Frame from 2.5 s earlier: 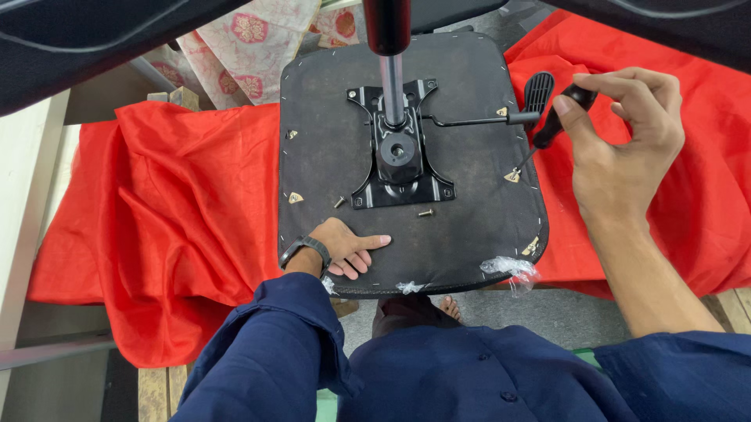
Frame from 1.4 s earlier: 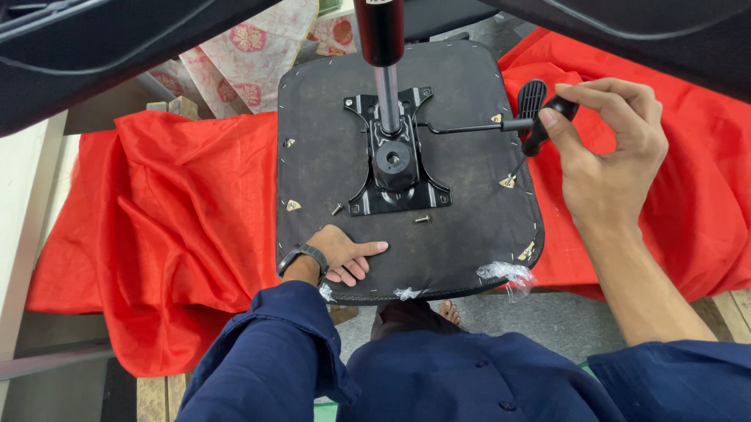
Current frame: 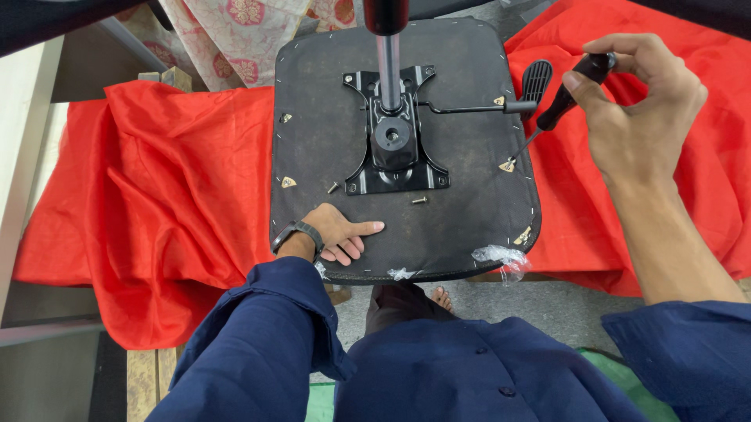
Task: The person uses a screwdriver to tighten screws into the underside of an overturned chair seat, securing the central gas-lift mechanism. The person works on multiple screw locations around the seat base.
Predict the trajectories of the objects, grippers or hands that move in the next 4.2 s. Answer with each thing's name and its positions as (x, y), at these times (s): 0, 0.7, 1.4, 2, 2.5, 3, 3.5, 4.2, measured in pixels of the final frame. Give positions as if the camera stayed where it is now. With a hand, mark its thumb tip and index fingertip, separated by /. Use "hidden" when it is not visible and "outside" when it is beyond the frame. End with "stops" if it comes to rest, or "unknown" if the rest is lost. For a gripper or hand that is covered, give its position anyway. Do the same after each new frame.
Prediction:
right hand: (578, 90)/(594, 65) (571, 77)/(612, 55) (586, 85)/(580, 56) (569, 78)/(585, 45) (564, 82)/(585, 45) (589, 76)/(588, 48) (566, 74)/(592, 44) (558, 86)/(583, 50)

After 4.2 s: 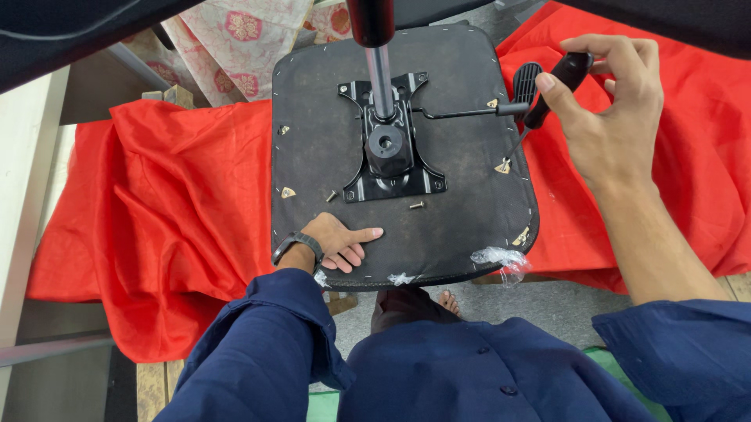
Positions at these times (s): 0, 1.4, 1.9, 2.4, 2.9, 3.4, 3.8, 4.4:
right hand: (545, 87)/(568, 51) (562, 74)/(580, 45) (571, 75)/(575, 41) (543, 89)/(567, 43) (547, 86)/(561, 37) (560, 87)/(601, 42) (543, 84)/(571, 37) (542, 83)/(563, 27)

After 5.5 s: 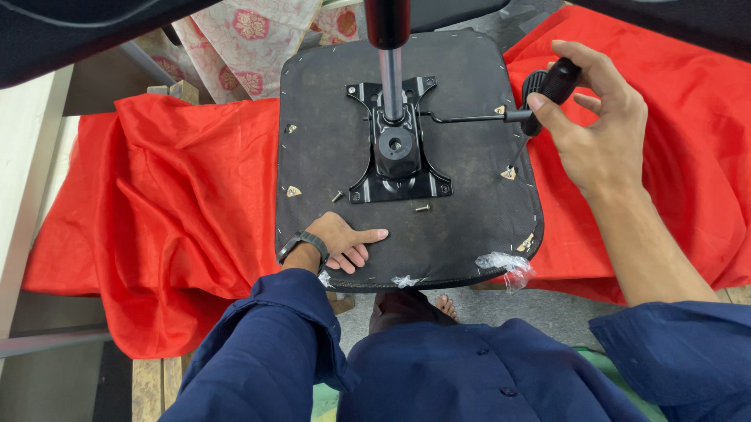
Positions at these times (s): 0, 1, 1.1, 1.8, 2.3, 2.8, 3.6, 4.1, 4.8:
right hand: (532, 101)/(554, 48) (533, 96)/(550, 53) (533, 95)/(557, 62) (547, 99)/(560, 69) (544, 104)/(567, 64) (566, 101)/(568, 58) (572, 92)/(578, 71) (568, 86)/(582, 53) (574, 99)/(577, 57)

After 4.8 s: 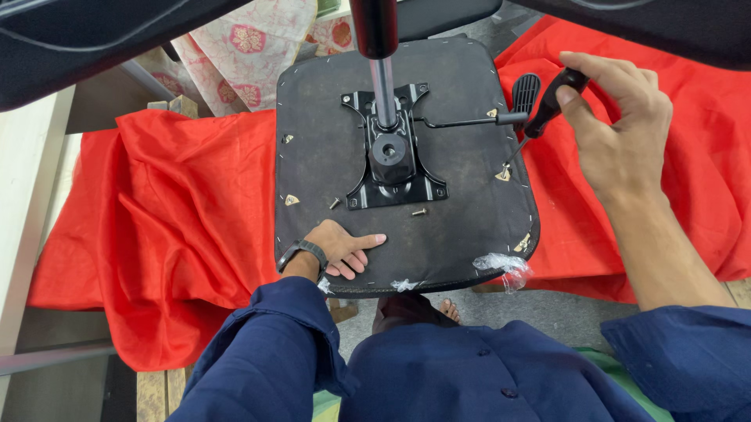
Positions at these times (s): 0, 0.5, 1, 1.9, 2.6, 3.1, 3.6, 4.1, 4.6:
right hand: (563, 99)/(564, 58) (567, 105)/(584, 57) (548, 105)/(565, 58) (552, 105)/(556, 61) (555, 102)/(564, 53) (549, 108)/(567, 63) (542, 105)/(560, 65) (562, 106)/(567, 58) (553, 96)/(562, 58)

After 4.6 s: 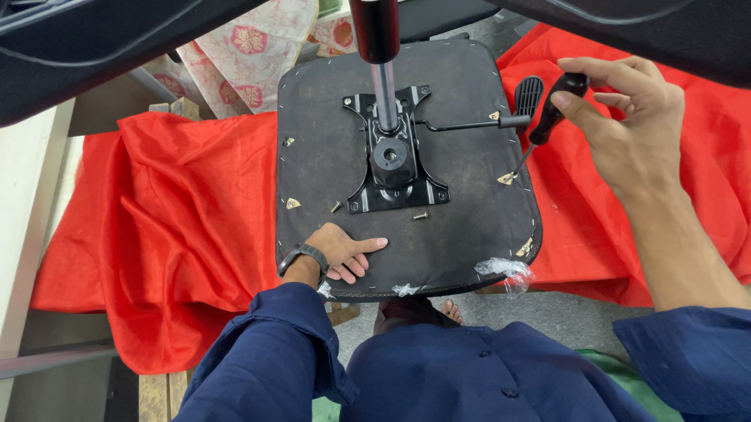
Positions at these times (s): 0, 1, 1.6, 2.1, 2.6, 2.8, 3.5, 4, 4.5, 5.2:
black-handled screwdriver: (546, 125) (556, 126) (560, 129) (559, 127) (558, 126) (565, 128) (542, 128) (569, 132) (502, 189) (457, 215)
right hand: (558, 100)/(567, 62) (578, 92)/(591, 69) (586, 98)/(630, 43) (588, 112)/(595, 68) (583, 101)/(591, 67) (593, 99)/(611, 69) (549, 113)/(574, 73) (582, 114)/(609, 68) (541, 156)/(555, 156) (496, 190)/(518, 192)

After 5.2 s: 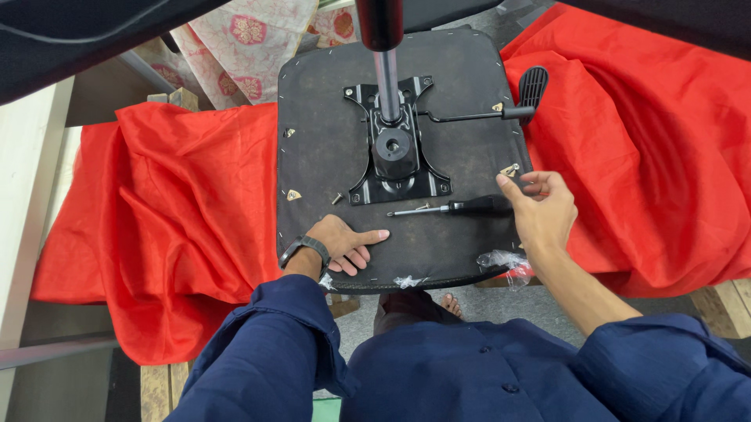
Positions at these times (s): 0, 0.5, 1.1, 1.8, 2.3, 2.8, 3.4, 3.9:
right hand: (501, 180)/(523, 182) (505, 164)/(520, 165) (510, 169)/(514, 166) (511, 174)/(521, 170) (503, 170)/(516, 156) (511, 169)/(504, 163) (519, 170)/(503, 165) (510, 168)/(510, 162)

